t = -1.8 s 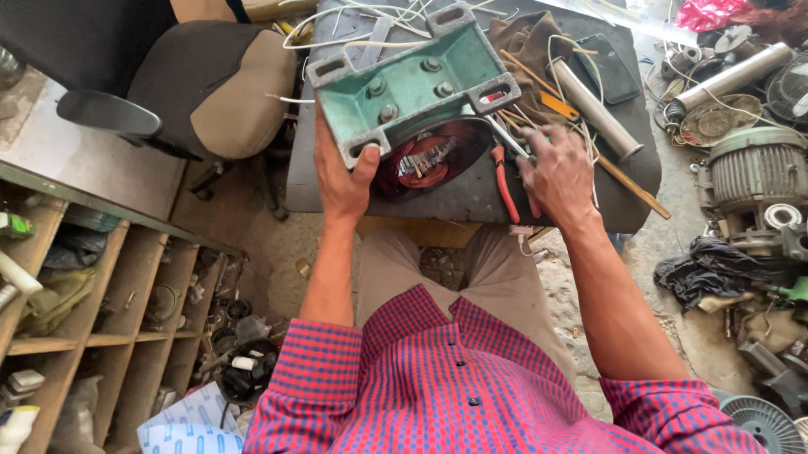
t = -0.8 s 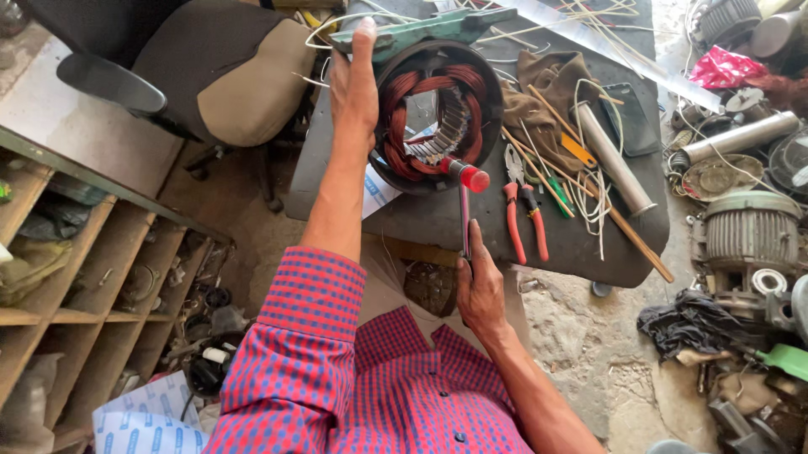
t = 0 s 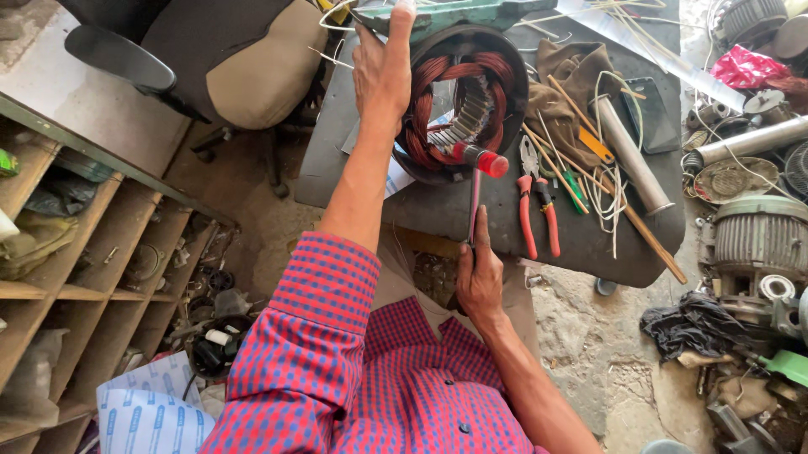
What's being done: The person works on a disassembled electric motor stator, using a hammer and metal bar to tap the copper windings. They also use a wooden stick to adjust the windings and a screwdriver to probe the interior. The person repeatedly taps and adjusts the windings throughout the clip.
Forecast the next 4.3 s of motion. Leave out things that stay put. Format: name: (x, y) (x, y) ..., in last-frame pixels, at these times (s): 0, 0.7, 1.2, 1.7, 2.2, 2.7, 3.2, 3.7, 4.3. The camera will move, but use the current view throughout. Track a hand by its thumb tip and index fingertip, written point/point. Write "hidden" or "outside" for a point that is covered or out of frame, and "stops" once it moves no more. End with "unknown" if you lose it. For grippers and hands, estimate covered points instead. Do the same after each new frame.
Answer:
green motor stator with copper windings: (457, 86) (458, 88) (456, 87) (457, 87) (459, 91) (462, 93) (463, 91) (466, 94) (463, 101)
red-headed mallet with black grip: (473, 227) (480, 225) (471, 224) (471, 227) (482, 231) (481, 227) (472, 226) (472, 228) (510, 249)
left hand: (403, 10)/(372, 10) (403, 16)/(353, 29) (400, 16)/(365, 23) (403, 16)/(357, 29) (407, 22)/(355, 28) (413, 27)/(358, 22) (415, 28)/(361, 19) (422, 30)/(355, 27) (423, 60)/(369, 39)
right hand: (467, 248)/(486, 210) (469, 245)/(493, 207) (466, 246)/(485, 208) (466, 247)/(487, 208) (469, 247)/(491, 206) (471, 249)/(490, 208) (467, 247)/(484, 207) (470, 250)/(487, 209) (500, 273)/(521, 233)

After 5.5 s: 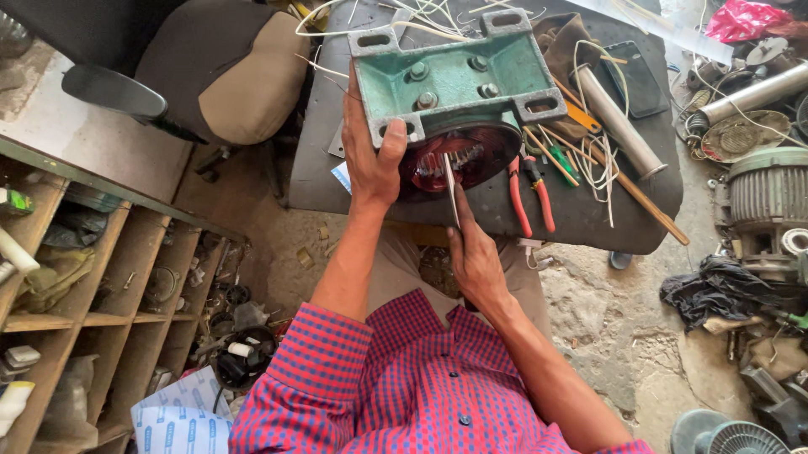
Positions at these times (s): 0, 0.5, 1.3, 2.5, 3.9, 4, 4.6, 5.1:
green motor stator with copper windings: (452, 103) (454, 104) (452, 107) (459, 119) stops
red-headed mallet with black grip: (456, 217) (459, 218) (468, 231) (567, 174) stops
left hand: (401, 124)/(359, 57) (404, 126)/(360, 57) (407, 126)/(361, 60) (412, 137)/(364, 70) (412, 132)/(359, 62) stops
right hand: (452, 228)/(461, 183) (456, 236)/(466, 191) (466, 246)/(471, 199) (442, 165)/(442, 155) (455, 171)/(448, 153) (452, 167)/(447, 150) (440, 151)/(444, 152) (441, 148)/(442, 141)

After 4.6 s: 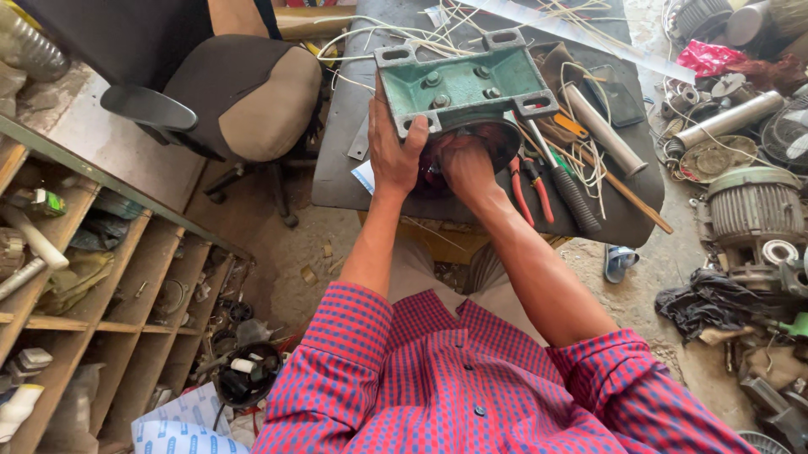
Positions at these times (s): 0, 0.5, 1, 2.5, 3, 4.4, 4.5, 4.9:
green motor stator with copper windings: (461, 110) (462, 109) (454, 108) (477, 99) stops
left hand: (424, 118)/(381, 69) (424, 118)/(384, 68) (408, 119)/(374, 72) (488, 96)/(412, 45) (488, 102)/(415, 49) (479, 104)/(404, 54) stops
right hand: (445, 157)/(448, 158) (445, 156)/(446, 150) (464, 225)/(463, 214) (492, 260)/(499, 234) (467, 162)/(536, 124) (465, 159)/(530, 125) (475, 169)/(527, 130) (478, 294)/(475, 267)

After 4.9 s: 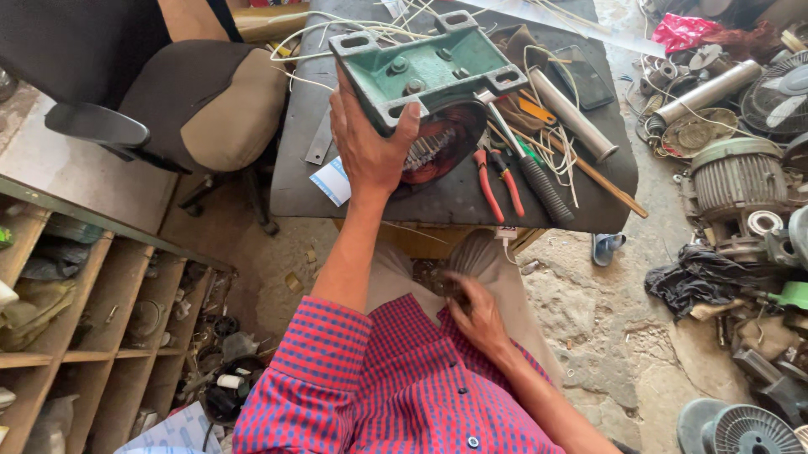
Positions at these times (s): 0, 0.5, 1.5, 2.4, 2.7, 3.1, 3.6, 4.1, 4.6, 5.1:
green motor stator with copper windings: (424, 98) (417, 97) (432, 102) (428, 98) (429, 98) (429, 95) (448, 101) (448, 101) (459, 88) (458, 96)
thin wooden stick: hidden hidden (546, 135) (605, 183) (596, 192) (567, 201) (498, 240) (506, 258) (508, 280) (513, 253)
left hand: (421, 108)/(340, 59) (405, 116)/(337, 75) (442, 108)/(362, 64) (446, 107)/(366, 58) (448, 105)/(368, 56) (434, 130)/(358, 79) (435, 218)/(433, 200) (495, 236)/(503, 239) (524, 45)/outside (512, 52)/(510, 16)
right hand: (450, 298)/(445, 271) (467, 288)/(461, 272) (556, 145)/(556, 136) (681, 228)/(682, 218) (676, 245)/(679, 234) (651, 254)/(653, 242) (590, 283)/(584, 272) (513, 277)/(511, 233) (507, 287)/(502, 265) (503, 256)/(501, 214)

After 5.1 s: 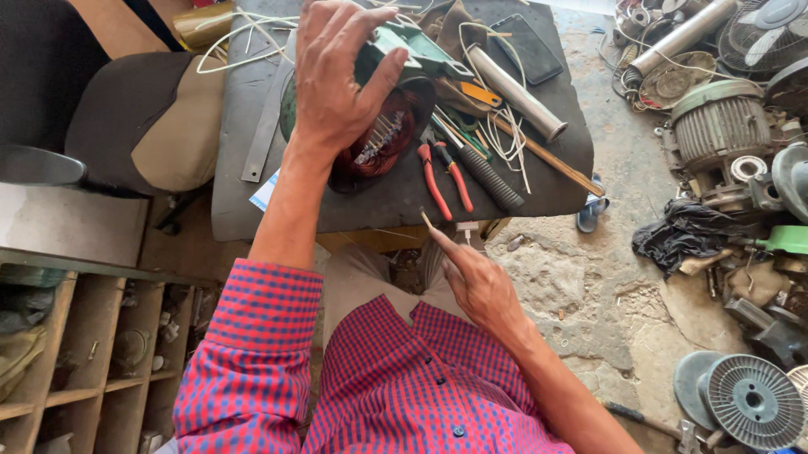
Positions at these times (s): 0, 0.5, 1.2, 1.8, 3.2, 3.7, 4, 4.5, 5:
green motor stator with copper windings: (372, 101) (333, 110) (334, 117) (332, 117) (334, 113) (332, 111) (335, 121) (331, 120) (330, 132)
thin wooden stick: (457, 262) (409, 222) (395, 222) (401, 223) (426, 241) (417, 234) (417, 231) (416, 233) (415, 238)
left hand: (402, 53)/(392, 12) (289, 108)/(281, 64) (298, 112)/(286, 66) (297, 116)/(283, 66) (290, 119)/(281, 69) (293, 126)/(288, 79) (285, 123)/(282, 81) (284, 130)/(281, 89) (280, 135)/(277, 94)
right hand: (448, 265)/(438, 223) (389, 211)/(368, 178) (388, 213)/(362, 178) (384, 211)/(367, 178) (377, 187)/(380, 209) (369, 178)/(372, 199) (369, 178)/(372, 199) (366, 177)/(373, 197) (378, 207)/(371, 177)

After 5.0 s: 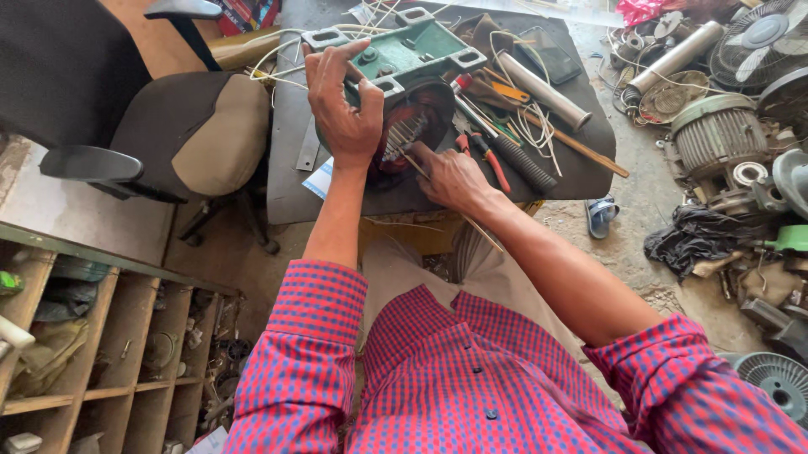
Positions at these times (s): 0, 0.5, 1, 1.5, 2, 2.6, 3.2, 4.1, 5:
green motor stator with copper windings: (391, 98) (390, 99) (390, 97) (388, 97) (387, 97) (401, 91) (379, 90) (371, 93) (362, 89)
thin wooden stick: (456, 206) (453, 202) (463, 178) (463, 186) (469, 212) (514, 333) (508, 326) (481, 138) (459, 101)
left hand: (368, 82)/(370, 45) (370, 81)/(371, 45) (370, 82)/(370, 46) (368, 81)/(367, 46) (368, 83)/(367, 47) (404, 64)/(399, 18) (344, 103)/(329, 55) (303, 115)/(250, 40) (300, 135)/(242, 87)
right hand: (422, 178)/(416, 150) (417, 171)/(407, 146) (414, 162)/(425, 139) (411, 160)/(408, 148) (426, 175)/(418, 161) (476, 291)/(469, 271) (473, 286)/(467, 265) (447, 72)/(443, 58) (417, 41)/(412, 22)

